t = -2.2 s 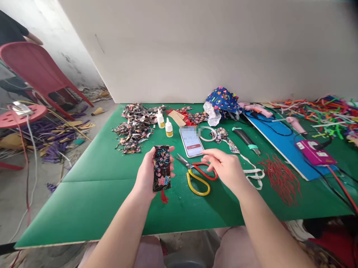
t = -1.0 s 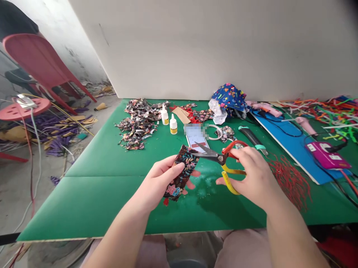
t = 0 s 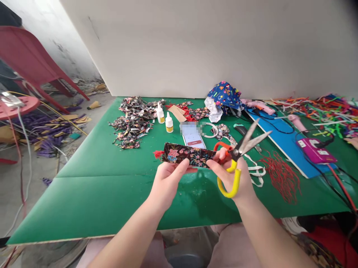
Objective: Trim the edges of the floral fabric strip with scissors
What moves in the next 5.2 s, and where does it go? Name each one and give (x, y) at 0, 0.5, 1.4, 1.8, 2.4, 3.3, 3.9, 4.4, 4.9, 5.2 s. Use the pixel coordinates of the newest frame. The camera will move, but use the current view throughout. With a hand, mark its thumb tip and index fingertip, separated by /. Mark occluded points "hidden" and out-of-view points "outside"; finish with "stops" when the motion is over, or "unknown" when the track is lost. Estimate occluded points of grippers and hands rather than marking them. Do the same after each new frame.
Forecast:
black floral fabric strip with red tassel: (189, 156) (179, 161) (184, 163) (183, 164) (183, 164) (184, 162) (180, 159) stops
scissors with red and yellow handles: (233, 158) (221, 164) (218, 167) (218, 167) (218, 167) (216, 166) (215, 165) (211, 165) stops
left hand: (190, 159)/(197, 158) (181, 167)/(182, 171) (184, 167)/(185, 172) (184, 168)/(185, 172) (183, 167)/(185, 174) (183, 165)/(185, 167) (180, 161)/(181, 157) stops
right hand: (209, 159)/(221, 160) (226, 172)/(224, 158) (227, 173)/(223, 162) (228, 172)/(222, 163) (229, 172)/(223, 166) (228, 172)/(224, 168) (214, 179)/(218, 164) (212, 174)/(216, 162) (212, 173)/(216, 162) (213, 172)/(218, 164)

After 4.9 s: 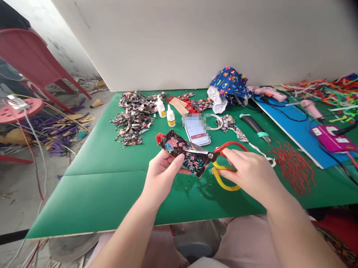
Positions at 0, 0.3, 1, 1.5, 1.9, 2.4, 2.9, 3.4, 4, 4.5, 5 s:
black floral fabric strip with red tassel: (185, 153) (186, 154) (186, 154) (186, 155) (174, 157) (175, 179) (178, 184) (176, 187) (176, 187) (183, 166) (186, 169)
scissors with red and yellow handles: (216, 158) (216, 158) (215, 158) (216, 159) (226, 153) (218, 174) (212, 181) (210, 186) (208, 187) (215, 160) (207, 165)
left hand: (184, 156)/(186, 151) (185, 155)/(186, 151) (185, 156)/(187, 150) (185, 157)/(187, 151) (176, 151)/(177, 145) (181, 174)/(189, 166) (181, 179)/(191, 169) (181, 180)/(192, 174) (179, 178)/(193, 174) (179, 162)/(182, 146) (186, 171)/(189, 158)
right hand: (218, 167)/(222, 155) (219, 166)/(224, 157) (220, 167)/(225, 160) (220, 164)/(227, 163) (219, 163)/(227, 155) (218, 177)/(221, 166) (211, 188)/(218, 177) (211, 189)/(217, 180) (208, 190)/(218, 183) (203, 167)/(209, 168) (197, 171)/(200, 167)

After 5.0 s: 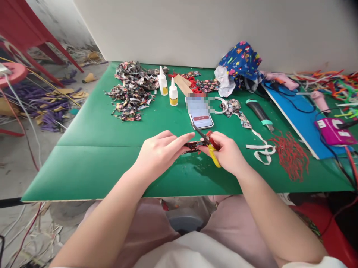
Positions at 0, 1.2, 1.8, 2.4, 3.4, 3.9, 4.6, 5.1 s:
black floral fabric strip with red tassel: (187, 147) (170, 126) (159, 123) (164, 124) (166, 125) (167, 127) (168, 127) (170, 127)
left hand: (187, 149)/(191, 136) (175, 128)/(170, 116) (168, 127)/(160, 117) (170, 127)/(163, 117) (175, 129)/(169, 120) (176, 130)/(170, 120) stops
right hand: (198, 150)/(201, 147) (204, 158)/(214, 151) (205, 156)/(215, 149) (211, 153)/(216, 148) (204, 153)/(212, 143) (206, 152)/(213, 142) (208, 150)/(214, 146) (207, 150)/(215, 151)

